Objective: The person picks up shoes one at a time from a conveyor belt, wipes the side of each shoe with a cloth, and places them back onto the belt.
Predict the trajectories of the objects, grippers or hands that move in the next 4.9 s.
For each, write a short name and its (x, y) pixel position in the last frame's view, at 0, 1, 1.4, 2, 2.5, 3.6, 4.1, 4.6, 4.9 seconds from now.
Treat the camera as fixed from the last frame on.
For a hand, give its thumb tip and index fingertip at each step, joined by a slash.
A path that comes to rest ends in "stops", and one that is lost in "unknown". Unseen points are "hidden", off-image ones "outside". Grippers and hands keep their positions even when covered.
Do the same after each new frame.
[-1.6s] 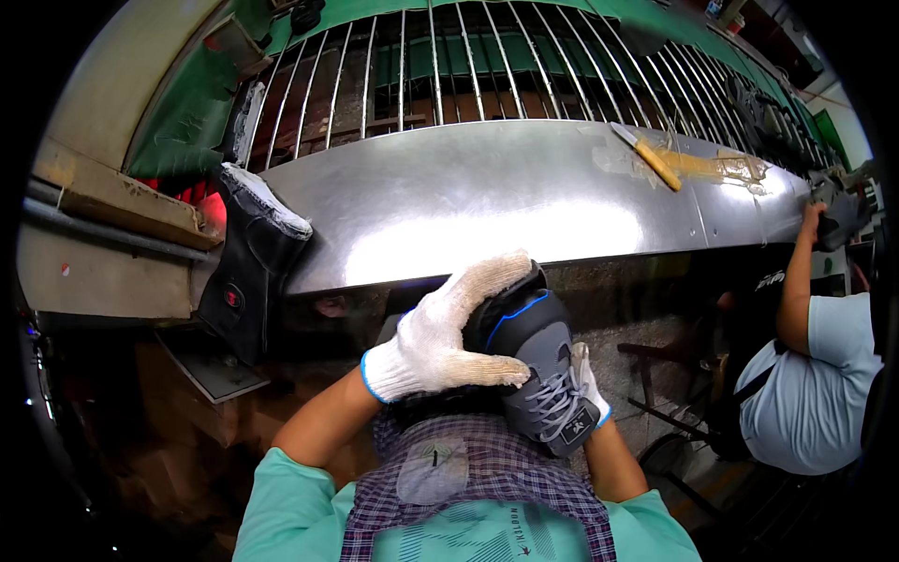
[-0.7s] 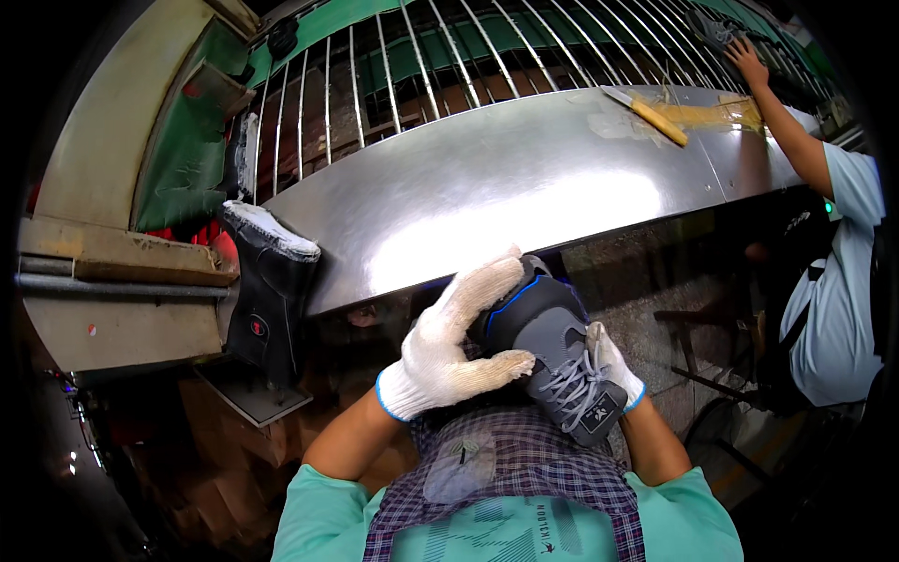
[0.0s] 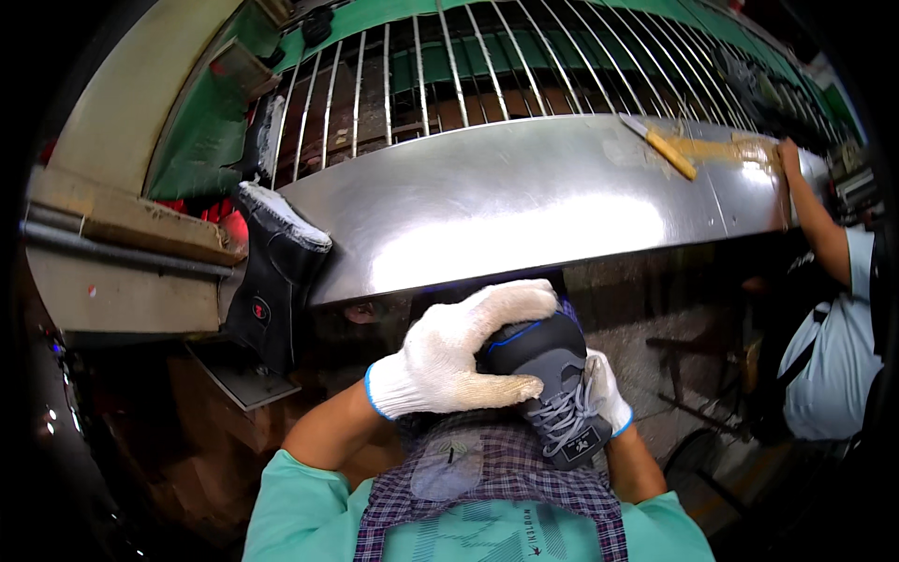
grey sneaker with blue stripe: (545, 377) (528, 377) (544, 385) (542, 384) (538, 363) (501, 340) (493, 360) (498, 364) (491, 354)
left hand: (531, 396)/(538, 300) (492, 373)/(484, 300) (522, 356)/(554, 285) (521, 355)/(550, 281) (501, 410)/(459, 281) (500, 318)/(494, 241) (529, 293)/(522, 269) (534, 250)/(502, 274) (474, 219)/(491, 229)
right hand: (590, 358)/(545, 345) (551, 354)/(555, 240) (585, 366)/(597, 266) (591, 355)/(601, 260) (619, 269)/(572, 243) (530, 262)/(529, 239) (508, 375)/(561, 307) (528, 349)/(546, 298) (514, 413)/(532, 329)

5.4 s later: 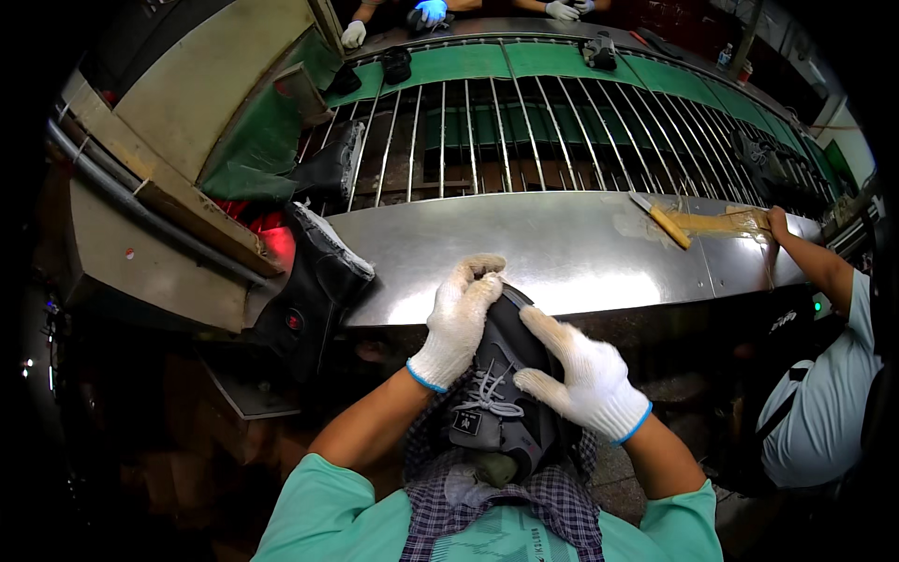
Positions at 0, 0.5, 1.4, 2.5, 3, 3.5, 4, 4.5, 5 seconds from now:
grey sneaker with blue stripe: (503, 386) (506, 392) (527, 393) (490, 259) (493, 239) (452, 255) (549, 239) (538, 199) (576, 190)
left hand: (492, 280)/(498, 262) (489, 276)/(515, 258) (529, 293)/(532, 262) (383, 281)/(415, 273) (477, 312)/(452, 202) (413, 299)/(376, 216) (528, 318)/(485, 216) (532, 270)/(471, 192) (578, 252)/(500, 197)
right hand: (518, 382)/(529, 312) (518, 379)/(525, 290) (559, 316)/(543, 286) (575, 311)/(614, 215) (543, 320)/(539, 130) (602, 182)/(536, 155) (626, 263)/(586, 165) (593, 181)/(554, 134) (582, 159)/(552, 134)

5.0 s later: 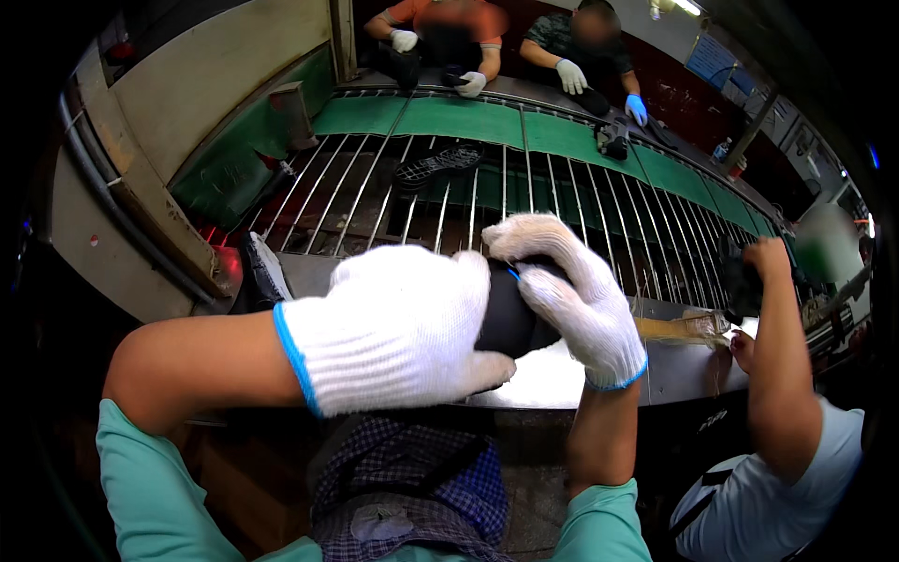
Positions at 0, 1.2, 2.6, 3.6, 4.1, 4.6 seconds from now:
grey sneaker with blue stripe: (513, 309) (403, 272) (525, 418) (478, 454) (473, 452) (465, 458)
left hand: (500, 372)/(437, 296) (413, 253)/(373, 218) (535, 503)/(574, 467) (450, 538)/(476, 533) (437, 544)/(462, 545) (426, 537)/(453, 540)
right hand: (524, 282)/(504, 244) (464, 306)/(461, 280) (611, 445)/(623, 415) (516, 513)/(534, 474) (489, 509)/(510, 488) (489, 462)/(505, 469)

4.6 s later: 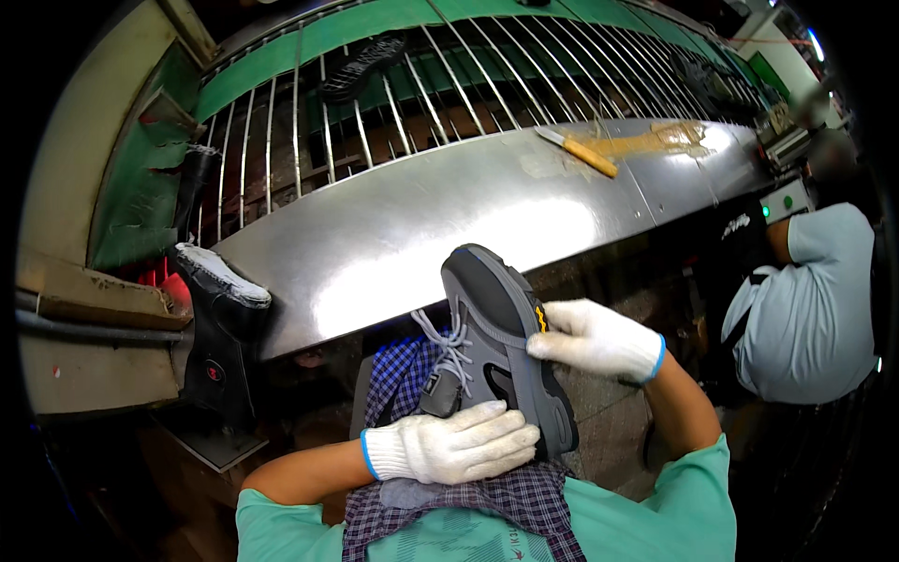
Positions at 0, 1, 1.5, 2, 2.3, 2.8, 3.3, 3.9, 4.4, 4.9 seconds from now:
grey sneaker with blue stripe: (499, 351) (517, 33) stops
black boot with red logo: (221, 330) (221, 330) (221, 330) (221, 330) (221, 330) (198, 312) (193, 341) (589, 374) (551, 379) hidden
black rubber sole: (362, 67) (362, 67) (376, 59) (314, 196) (316, 245) (332, 234) (332, 234) (332, 234) (332, 234) (338, 221)
left hand: (501, 456)/(529, 446) (381, 317)/(353, 286) (376, 278)/(356, 260) (371, 282)/(360, 275) (308, 380)/(326, 368) (192, 339)/(211, 337) (283, 409)/(267, 361) (557, 378)/(520, 275) (480, 304)/(434, 216) (290, 153)/(301, 153)
right hand: (527, 345)/(545, 345) (489, 124)/(493, 103) (366, 101)/(364, 68) (372, 236)/(345, 220) (386, 318)/(364, 303) (417, 361)/(403, 347) (421, 263)/(352, 307) (580, 319)/(521, 338) (558, 333)/(510, 336) unknown

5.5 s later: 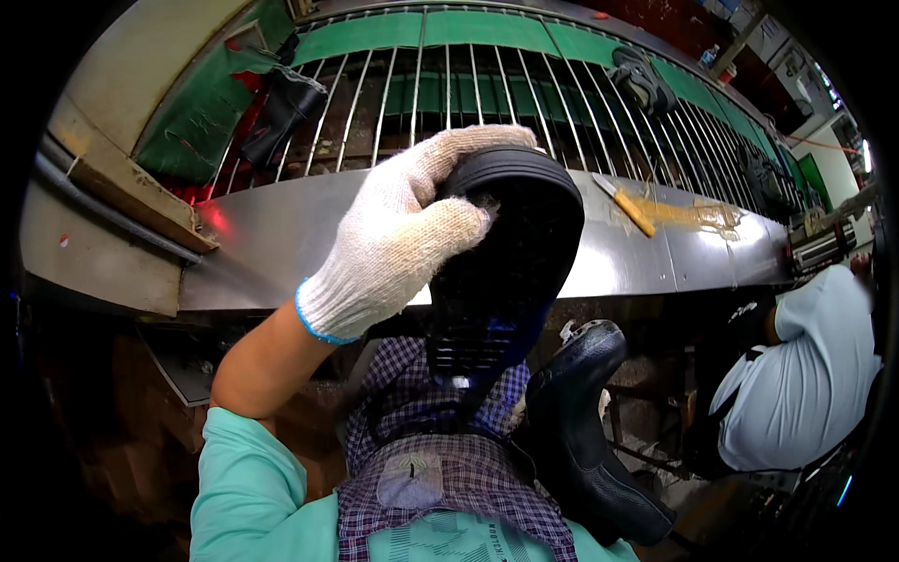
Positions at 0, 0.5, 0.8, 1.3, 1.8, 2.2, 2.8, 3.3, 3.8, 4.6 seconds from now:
black boot with red logo: hidden hidden hidden hidden hidden hidden (541, 432) (540, 431) (542, 451) (571, 451)
black rubber sole: (506, 260) (476, 347) (474, 337) (486, 342) (487, 345) (486, 349) (485, 349) (485, 356) (490, 382) (554, 378)
left hand: (487, 239)/(521, 145) (493, 315)/(509, 302) (500, 289)/(529, 303) (521, 291)/(554, 302) (532, 300)/(560, 301) (536, 307)/(565, 305) (537, 304)/(563, 299) (546, 311)/(571, 309) (559, 320)/(579, 320) (545, 399)/(577, 341)

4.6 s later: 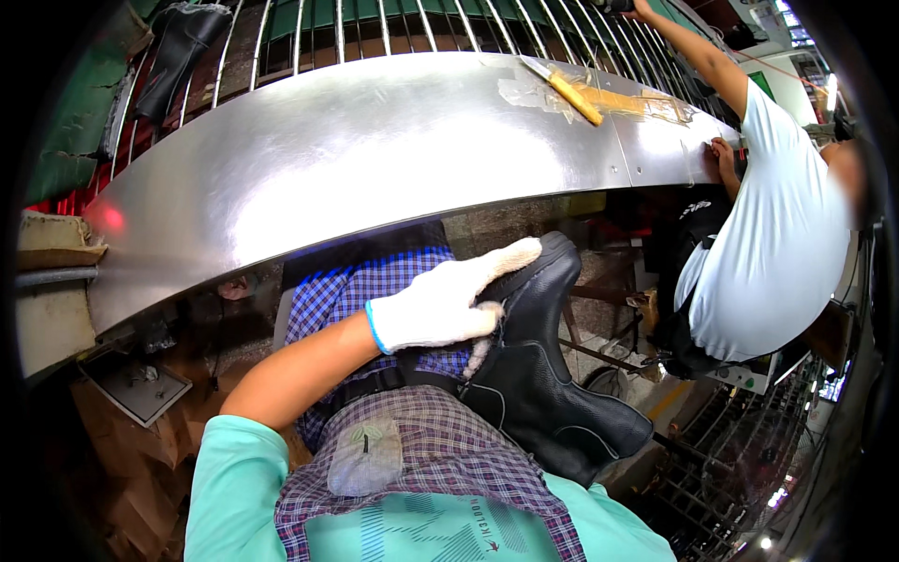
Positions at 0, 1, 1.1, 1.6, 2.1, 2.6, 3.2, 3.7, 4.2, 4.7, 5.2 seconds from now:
black boot with red logo: (541, 372) (539, 379) (539, 381) (530, 313) (348, 365) (355, 343) (355, 353) (352, 353) (345, 369) (337, 377) (335, 358)
black rubber sole: (503, 288) (512, 284) (514, 283) (446, 204) (414, 285) (399, 236) (415, 302) (411, 274) (399, 296) (389, 282) (397, 295)
left hand: (500, 320)/(525, 246) (487, 359)/(499, 293) (484, 362)/(500, 295) (456, 276)/(440, 177) (355, 286)/(354, 200) (372, 275)/(360, 202) (373, 268)/(357, 195) (359, 267)/(352, 189) (369, 304)/(374, 213) (362, 306)/(373, 215) (338, 290)/(315, 177)
right hand: (541, 312)/(494, 298) (545, 330)/(498, 311) (545, 331)/(498, 311) (560, 263)/(505, 233) (447, 384)/(447, 326) (409, 256)/(403, 207) (395, 246)/(377, 185) (416, 291)/(410, 207) (419, 336)/(421, 264) (424, 373)/(403, 306) (376, 224)/(346, 217)

